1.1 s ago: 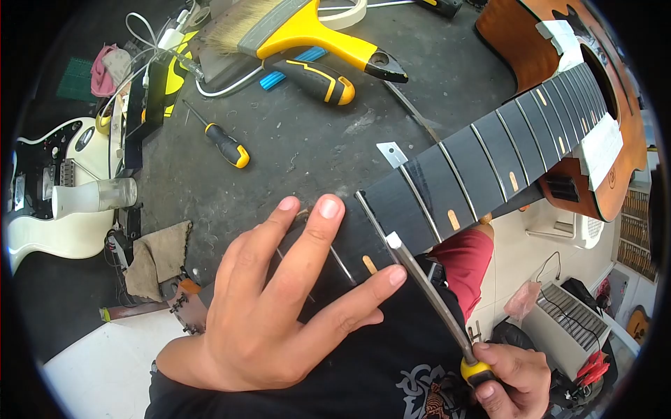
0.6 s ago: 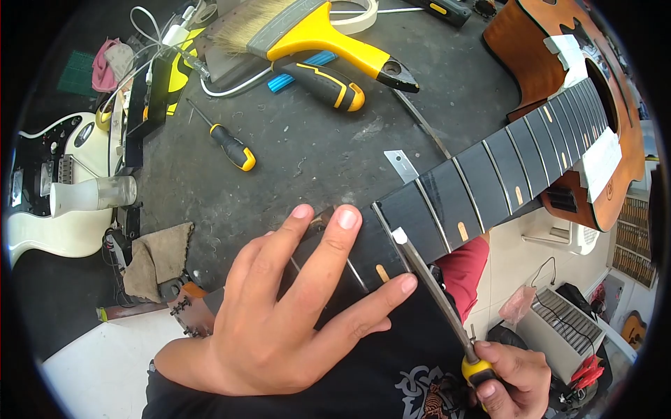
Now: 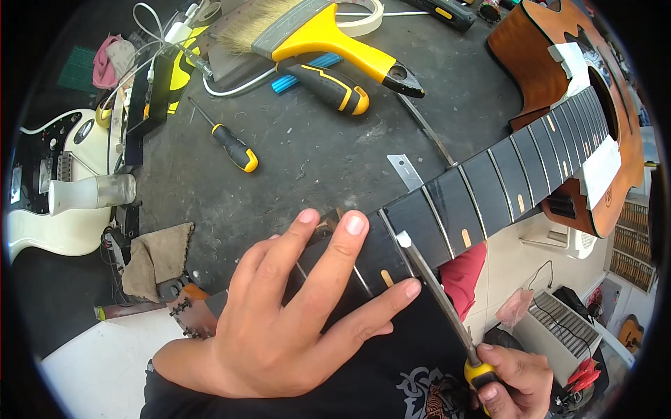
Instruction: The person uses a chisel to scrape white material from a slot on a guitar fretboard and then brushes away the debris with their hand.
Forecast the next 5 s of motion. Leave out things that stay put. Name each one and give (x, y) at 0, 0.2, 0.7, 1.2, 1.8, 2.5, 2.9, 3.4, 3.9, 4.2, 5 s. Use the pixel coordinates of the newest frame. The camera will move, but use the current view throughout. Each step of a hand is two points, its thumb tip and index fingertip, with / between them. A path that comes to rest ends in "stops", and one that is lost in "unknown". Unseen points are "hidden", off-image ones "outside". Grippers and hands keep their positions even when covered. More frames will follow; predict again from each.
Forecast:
metal chisel-like file with yellow and black handle: (449, 312) (445, 305) (444, 303) (443, 303) stops

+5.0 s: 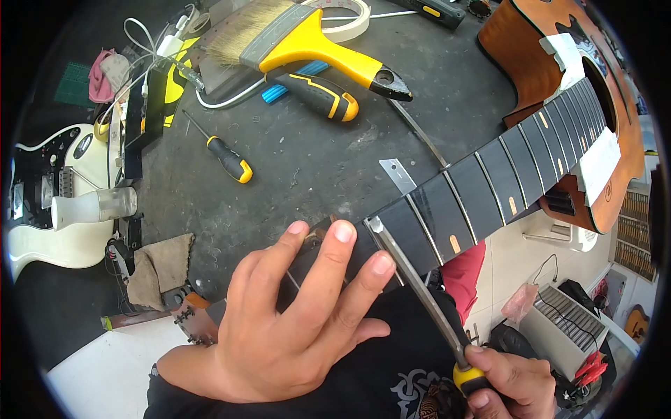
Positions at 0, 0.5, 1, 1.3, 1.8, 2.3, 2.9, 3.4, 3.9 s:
metal chisel-like file with yellow and black handle: (432, 306) (432, 305) (433, 310) (432, 309) (432, 309) (433, 311) (429, 304) (516, 289) (527, 297)
right hand: (474, 393)/(469, 350) (476, 392)/(468, 347) (480, 394)/(473, 349) (478, 392)/(474, 349) (480, 396)/(472, 351) (479, 396)/(474, 351) (477, 391)/(469, 345) (521, 371)/(517, 313) (515, 336)/(523, 295)

